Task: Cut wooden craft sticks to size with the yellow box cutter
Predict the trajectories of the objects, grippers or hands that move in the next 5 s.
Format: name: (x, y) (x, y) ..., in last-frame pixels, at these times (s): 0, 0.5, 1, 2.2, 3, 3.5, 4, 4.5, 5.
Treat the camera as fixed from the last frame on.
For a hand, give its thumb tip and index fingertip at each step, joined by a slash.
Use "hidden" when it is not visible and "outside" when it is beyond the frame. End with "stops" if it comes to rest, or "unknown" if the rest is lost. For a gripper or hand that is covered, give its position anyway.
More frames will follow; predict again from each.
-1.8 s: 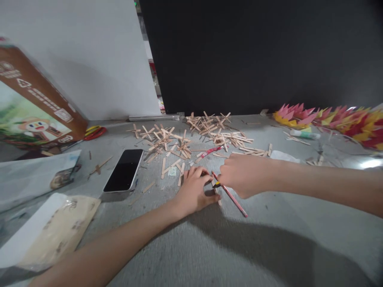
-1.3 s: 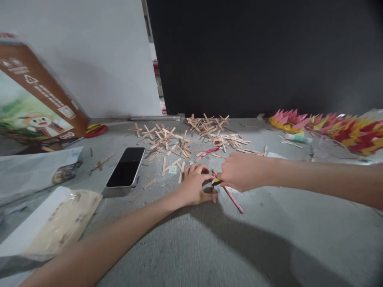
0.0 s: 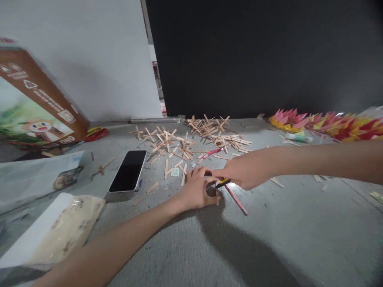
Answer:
yellow and black box cutter: (227, 182) (220, 185) (221, 186) (228, 184) (236, 189) (235, 189) (233, 191) (233, 193) (234, 190)
wooden craft stick: (217, 194) (217, 194) (217, 194) (217, 192) (210, 175) stops
left hand: (224, 203)/(221, 185) (225, 200)/(221, 185) (225, 201)/(221, 185) (224, 198)/(218, 188) (215, 182)/(210, 167) (215, 181)/(211, 167) (214, 181)/(213, 179) stops
right hand: (236, 184)/(220, 186) (232, 182)/(226, 186) (235, 184)/(227, 188) (229, 183)/(232, 185) (239, 193)/(228, 183) (237, 193)/(227, 184) (236, 196)/(226, 183) (236, 199)/(225, 185) (235, 194)/(226, 187)

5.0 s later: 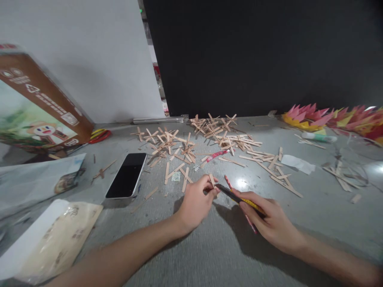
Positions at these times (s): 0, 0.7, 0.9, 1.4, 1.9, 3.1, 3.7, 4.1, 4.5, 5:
yellow and black box cutter: (241, 200) (239, 198) (239, 193) (245, 198) (242, 200) (237, 183) (229, 190) (222, 200) stops
left hand: (217, 189)/(218, 184) (216, 190)/(218, 185) (217, 191)/(218, 184) (220, 188)/(215, 184) (220, 190)/(216, 189) (220, 192)/(218, 194) (214, 195)/(214, 198) (223, 201)/(219, 201) (223, 197)/(219, 202) (223, 198)/(221, 201)
right hand: (242, 206)/(232, 195) (241, 201)/(231, 194) (247, 199)/(236, 192) (246, 203)/(235, 191) (242, 205)/(230, 193) (226, 185)/(225, 183) (227, 191)/(219, 189) (230, 195)/(222, 196) stops

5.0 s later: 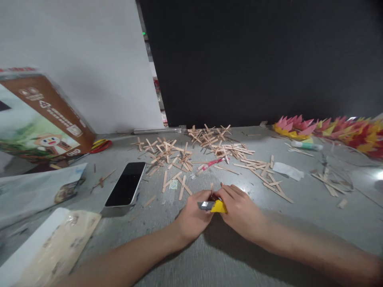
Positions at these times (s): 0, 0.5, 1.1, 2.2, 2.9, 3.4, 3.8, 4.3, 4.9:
yellow and black box cutter: (218, 206) (219, 204) (220, 197) (222, 195) (221, 194) (220, 195) (220, 194) (235, 213) (221, 190)
wooden craft stick: (212, 189) (216, 188) (216, 187) (207, 183) (207, 183) (208, 183) (209, 184) (206, 182) (206, 177)
left hand: (218, 204)/(217, 207) (217, 204)/(222, 205) (213, 202)/(221, 201) (212, 189)/(208, 186) (212, 188)/(206, 188) (213, 189)/(207, 194) (213, 191)/(207, 196) (212, 189)/(206, 194) (208, 184)/(205, 188)
right hand: (226, 203)/(219, 204) (228, 202)/(218, 200) (223, 195)/(220, 195) (218, 196)/(222, 204) (218, 197)/(223, 205) (219, 198)/(221, 206) (224, 201)/(218, 201) (216, 192)/(217, 201) (221, 196)/(211, 185)

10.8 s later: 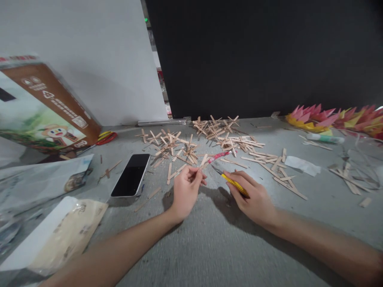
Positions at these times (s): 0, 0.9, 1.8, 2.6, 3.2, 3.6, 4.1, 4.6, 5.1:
yellow and black box cutter: (233, 183) (245, 179) (231, 198) (231, 197) (232, 200) (230, 200) (229, 198) (229, 199) (230, 202)
wooden craft stick: (202, 165) (210, 178) (212, 178) stops
red patterned pencil: hidden (269, 183) (268, 192) stops
left hand: (203, 169)/(200, 175) (209, 179)/(210, 181) stops
right hand: (231, 186)/(223, 175) (244, 186)/(239, 171) (233, 202)/(224, 184) (233, 202)/(223, 185) (233, 207)/(224, 188) (230, 204)/(223, 190) stops

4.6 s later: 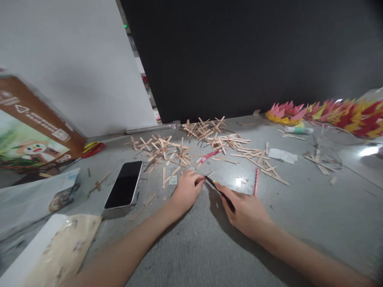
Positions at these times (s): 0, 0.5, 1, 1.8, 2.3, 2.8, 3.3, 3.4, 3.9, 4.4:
right hand: (225, 198)/(216, 186) (226, 199)/(217, 186) (226, 203)/(215, 185) (228, 200)/(217, 182) (230, 201)/(226, 200) (227, 199)/(222, 198) (227, 199)/(231, 208) (227, 199)/(226, 203) (226, 205)/(217, 184) (222, 201)/(214, 183)

